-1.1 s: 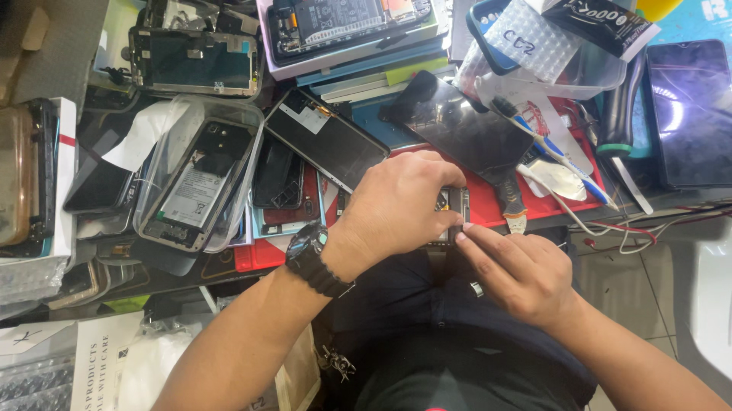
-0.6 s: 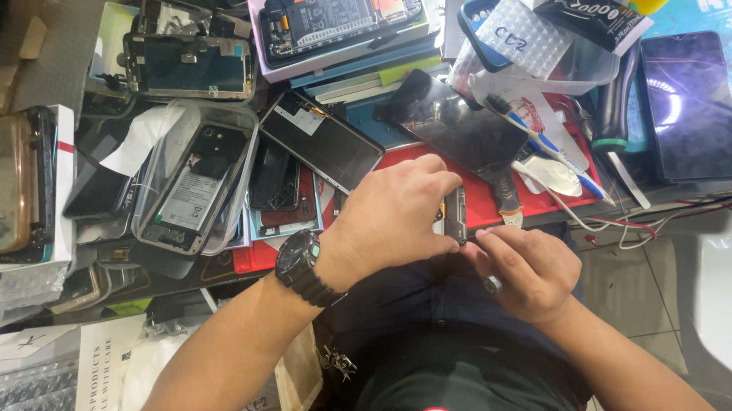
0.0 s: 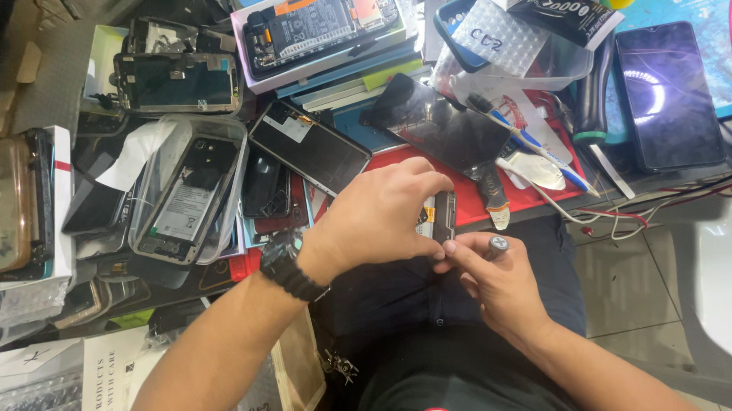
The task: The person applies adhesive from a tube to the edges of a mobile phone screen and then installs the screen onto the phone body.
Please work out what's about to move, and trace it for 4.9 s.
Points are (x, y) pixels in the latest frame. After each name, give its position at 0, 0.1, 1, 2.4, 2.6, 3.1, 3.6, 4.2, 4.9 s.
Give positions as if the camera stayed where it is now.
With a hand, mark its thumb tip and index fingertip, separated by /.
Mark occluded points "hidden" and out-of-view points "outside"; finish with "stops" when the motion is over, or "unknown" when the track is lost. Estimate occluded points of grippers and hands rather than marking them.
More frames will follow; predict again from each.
open phone body with orange flex cable: (428, 219) (425, 223) (392, 225) (387, 203) (387, 203) (387, 203) (385, 217) stops
small screwdriver with silver cap: (496, 245) (496, 250) (490, 264) (440, 352) (450, 324) (421, 241) (421, 226) (431, 246) (409, 284)
black motherboard cover plate: hidden hidden hidden (389, 335) (385, 316) (346, 294) (320, 285) (298, 277) (364, 286)
left hand: (438, 245)/(445, 191) (443, 228)/(446, 193) (446, 207)/(449, 199) (351, 302)/(370, 287) (360, 315)/(354, 299) (355, 335)/(325, 255) (336, 322)/(294, 240) (295, 289)/(274, 265) (359, 320)/(341, 248)
right hand: (451, 244)/(443, 254) (450, 247)/(443, 254) (443, 257)/(445, 268) (406, 353)/(387, 320) (420, 306)/(403, 291) (405, 259)/(393, 182) (412, 252)/(387, 183) (415, 262)/(386, 192) (387, 312)/(369, 241)

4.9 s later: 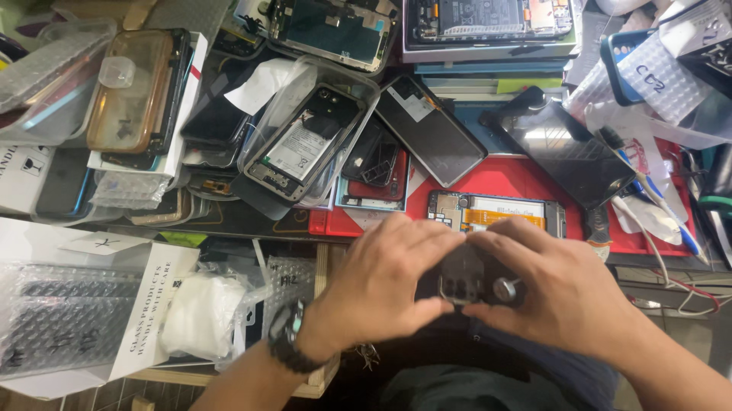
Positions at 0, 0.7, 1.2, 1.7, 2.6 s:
open phone body with orange flex cable: (496, 216) (474, 220) (471, 222) (479, 219) (488, 223)
small screwdriver with silver cap: (507, 290) (477, 228) (475, 224) (515, 240) (518, 230)
black motherboard cover plate: (462, 277) (441, 215) (441, 219) (446, 218) (457, 208)
left hand: (448, 309)/(461, 233) (430, 245)/(430, 180) (425, 236)/(431, 195) (440, 245)/(454, 215) (443, 254)/(462, 227)
right hand: (470, 309)/(476, 236) (454, 249)/(443, 198) (456, 252)/(438, 200) (496, 261)/(482, 202) (491, 260)/(484, 190)

